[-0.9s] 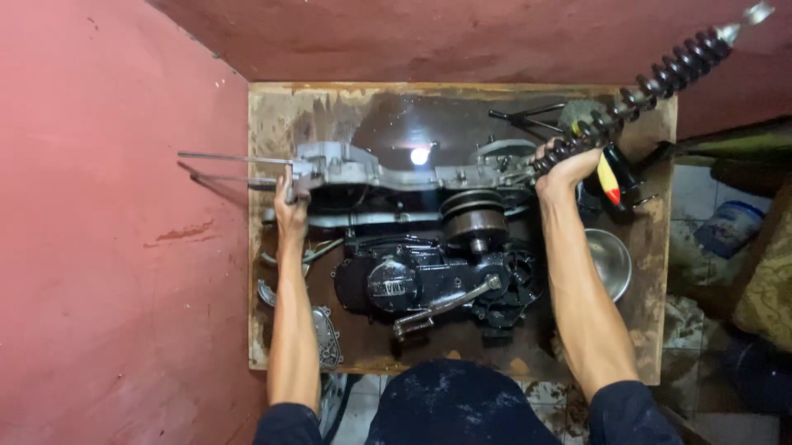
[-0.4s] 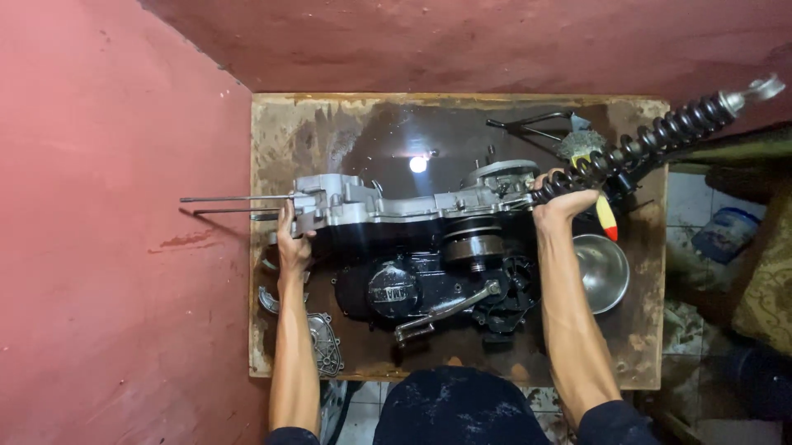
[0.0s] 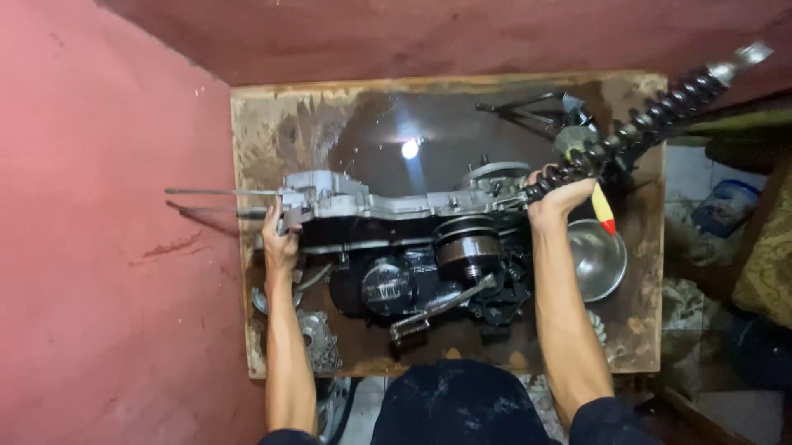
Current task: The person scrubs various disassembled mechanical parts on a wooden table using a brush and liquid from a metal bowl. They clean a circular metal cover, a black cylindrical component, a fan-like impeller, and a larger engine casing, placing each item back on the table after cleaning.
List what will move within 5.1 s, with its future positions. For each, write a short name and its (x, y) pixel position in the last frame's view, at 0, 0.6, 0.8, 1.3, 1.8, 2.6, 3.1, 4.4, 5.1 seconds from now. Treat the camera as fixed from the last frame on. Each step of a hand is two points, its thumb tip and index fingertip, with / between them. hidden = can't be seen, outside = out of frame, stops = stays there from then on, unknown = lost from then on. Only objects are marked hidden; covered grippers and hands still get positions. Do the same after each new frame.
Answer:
silver engine casing with attached shock absorber: (406, 213) (407, 205) (406, 212) (409, 210) (407, 222) (402, 241) stops
yellow brush with red tip: (594, 189) (594, 189) (594, 189) (594, 189) (594, 189) (545, 333) (556, 341) (565, 335) (560, 358)
left hand: (300, 227)/(278, 194) (295, 189)/(293, 179) (301, 202)/(281, 186) (305, 193)/(293, 182) (295, 207)/(283, 195) (459, 292)/(439, 247) (459, 287)/(430, 249) (462, 280)/(459, 231) (464, 281)/(449, 235)
right hand: (600, 165)/(563, 169) (600, 114)/(555, 123) (599, 123)/(560, 125) (596, 123)/(557, 127) (603, 157)/(578, 156) (494, 266)/(500, 253) (504, 262)/(507, 250) (510, 268)/(513, 256) (509, 278)/(512, 265)

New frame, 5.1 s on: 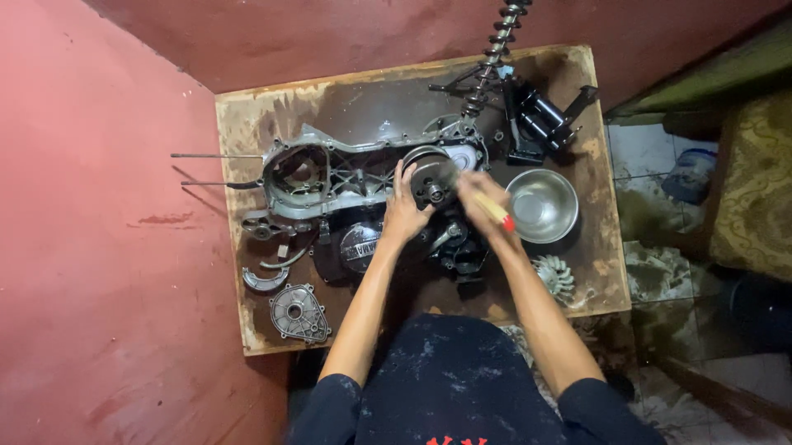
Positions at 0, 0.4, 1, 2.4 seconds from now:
yellow brush with red tip: (480, 199) (466, 213) (487, 205) (455, 257)
left hand: (432, 208)/(410, 163) (436, 206)/(397, 169) (434, 205)/(393, 174) (402, 258)/(378, 230)
right hand: (458, 182)/(461, 171) (458, 188)/(460, 179) (467, 188)/(471, 182) (445, 242)/(450, 237)

